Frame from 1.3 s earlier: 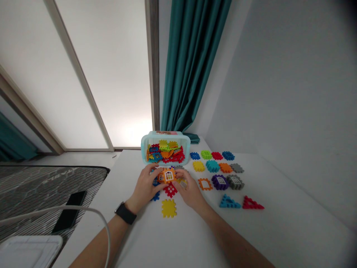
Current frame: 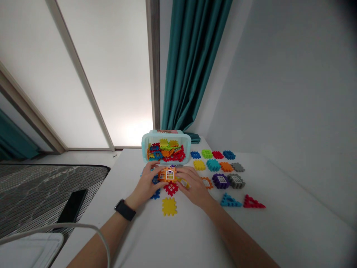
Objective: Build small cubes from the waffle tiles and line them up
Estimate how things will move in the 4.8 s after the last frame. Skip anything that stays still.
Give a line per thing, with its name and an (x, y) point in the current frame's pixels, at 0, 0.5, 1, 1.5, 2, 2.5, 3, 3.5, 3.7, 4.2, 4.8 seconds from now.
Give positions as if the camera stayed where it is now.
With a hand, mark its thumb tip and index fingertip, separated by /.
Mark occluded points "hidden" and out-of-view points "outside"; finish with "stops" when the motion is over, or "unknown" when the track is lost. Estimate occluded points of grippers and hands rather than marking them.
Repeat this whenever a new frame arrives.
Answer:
orange tile with white window: (170, 174) (173, 177) (174, 177) (173, 178) (172, 177) (173, 177) (173, 176) (190, 174) (200, 176) (207, 179) (207, 181)
left hand: (167, 182)/(167, 168) (168, 178)/(169, 180) (168, 177)/(169, 185) (168, 178)/(168, 178) (170, 182)/(169, 175) (171, 185)/(170, 172) (171, 184)/(169, 171) (188, 182)/(184, 172) (200, 185)/(196, 174) (206, 187)/(202, 177) (207, 188)/(203, 179)
right hand: (178, 182)/(173, 176) (178, 178)/(175, 177) (178, 175)/(175, 175) (177, 178)/(176, 177) (179, 181)/(174, 180) (175, 184)/(174, 173) (176, 183)/(174, 172) (192, 182)/(188, 172) (208, 178)/(203, 170) (226, 173)/(220, 167) (216, 184)/(208, 181)

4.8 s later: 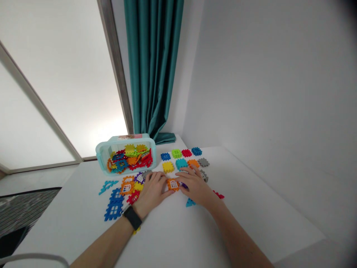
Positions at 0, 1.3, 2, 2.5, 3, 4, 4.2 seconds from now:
light blue triangular tile: (108, 185) (108, 185) (108, 185) (108, 185) (108, 185) (116, 185) (124, 190)
left hand: (173, 191)/(170, 182) (171, 192)/(168, 183) (164, 184)/(163, 179) (125, 186)/(128, 185) (105, 191)/(105, 186) (107, 194)/(107, 191) (114, 199)/(115, 195)
right hand: (181, 185)/(174, 184) (180, 187)/(177, 188) (179, 183)/(173, 182) (159, 195)/(152, 193) (137, 205)/(129, 199) (141, 206)/(132, 198) (142, 200)/(134, 192)

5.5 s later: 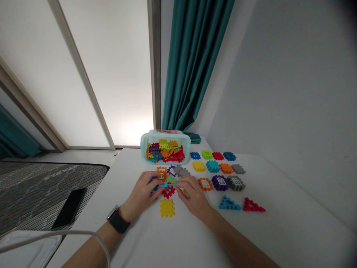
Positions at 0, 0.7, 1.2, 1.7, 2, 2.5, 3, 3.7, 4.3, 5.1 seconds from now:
light blue triangular tile: (170, 182) (170, 179) (170, 188) (170, 188) (170, 183) (170, 184) (171, 184) (196, 187) (231, 201) (228, 201)
left hand: (163, 187)/(163, 186) (161, 185)/(162, 183) (162, 181)/(161, 188) (162, 182)/(163, 187) (162, 184)/(164, 185) (163, 189)/(165, 187) (166, 190)/(167, 185) (192, 194)/(193, 189) (226, 207)/(227, 203) (224, 207)/(223, 204)
right hand: (179, 188)/(176, 189) (181, 187)/(177, 186) (177, 184)/(177, 182) (178, 183)/(178, 187) (178, 185)/(178, 186) (178, 190)/(174, 185) (178, 190)/(173, 188) (206, 193)/(201, 189) (242, 206)/(239, 204) (238, 205)/(237, 208)

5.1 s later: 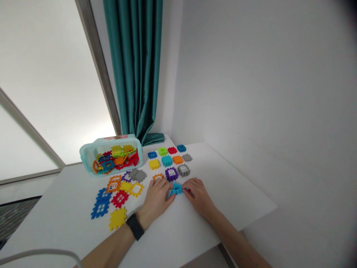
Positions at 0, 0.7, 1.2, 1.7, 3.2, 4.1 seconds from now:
left hand: (173, 195)/(173, 193) (172, 195)/(171, 193) (171, 197)/(169, 197) (171, 197)/(168, 198) (171, 198)/(168, 199) (141, 192)/(141, 192)
right hand: (184, 189)/(183, 192) (184, 191)/(181, 192) (186, 193)/(180, 192) (187, 192)/(182, 192) (189, 192)/(185, 191) (159, 192)/(152, 191)

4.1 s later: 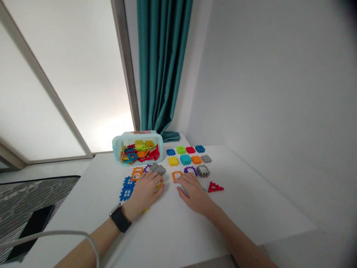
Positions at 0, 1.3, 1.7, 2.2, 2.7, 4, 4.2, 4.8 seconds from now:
blue square window tile: (129, 183) (129, 183) (128, 185) (124, 181) (135, 179) (149, 191) (147, 188) (147, 185)
left hand: (162, 185)/(162, 186) (122, 203)/(125, 192) (123, 205)/(125, 188) (120, 186)/(125, 179) (131, 182)/(131, 172) (140, 201)/(146, 183) (137, 194)/(141, 185) (143, 196)/(141, 181)
right hand: (180, 188)/(173, 185) (151, 196)/(143, 192) (151, 196)/(144, 193) (152, 196)/(144, 193) (149, 192)/(145, 180) (149, 186)/(150, 185) (149, 184)/(154, 186) (150, 183)/(150, 174)

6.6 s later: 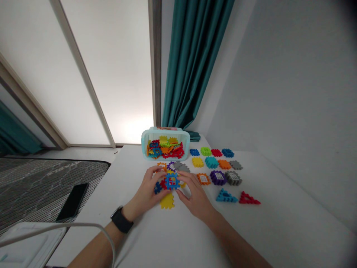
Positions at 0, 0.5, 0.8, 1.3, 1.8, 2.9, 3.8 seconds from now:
blue square window tile: (172, 181) (175, 186) (172, 188) (172, 188) (173, 184) (173, 183) (194, 177)
left hand: (168, 189)/(168, 175) (169, 188)/(171, 186) (167, 180)/(166, 188) (167, 180)/(165, 190) (169, 190)/(170, 181) (169, 190)/(169, 176) (190, 184)/(189, 172)
right hand: (179, 189)/(176, 179) (180, 186)/(177, 187) (175, 185)/(174, 186) (176, 185)/(175, 187) (183, 188)/(177, 187) (180, 190)/(174, 184) (201, 184)/(195, 178)

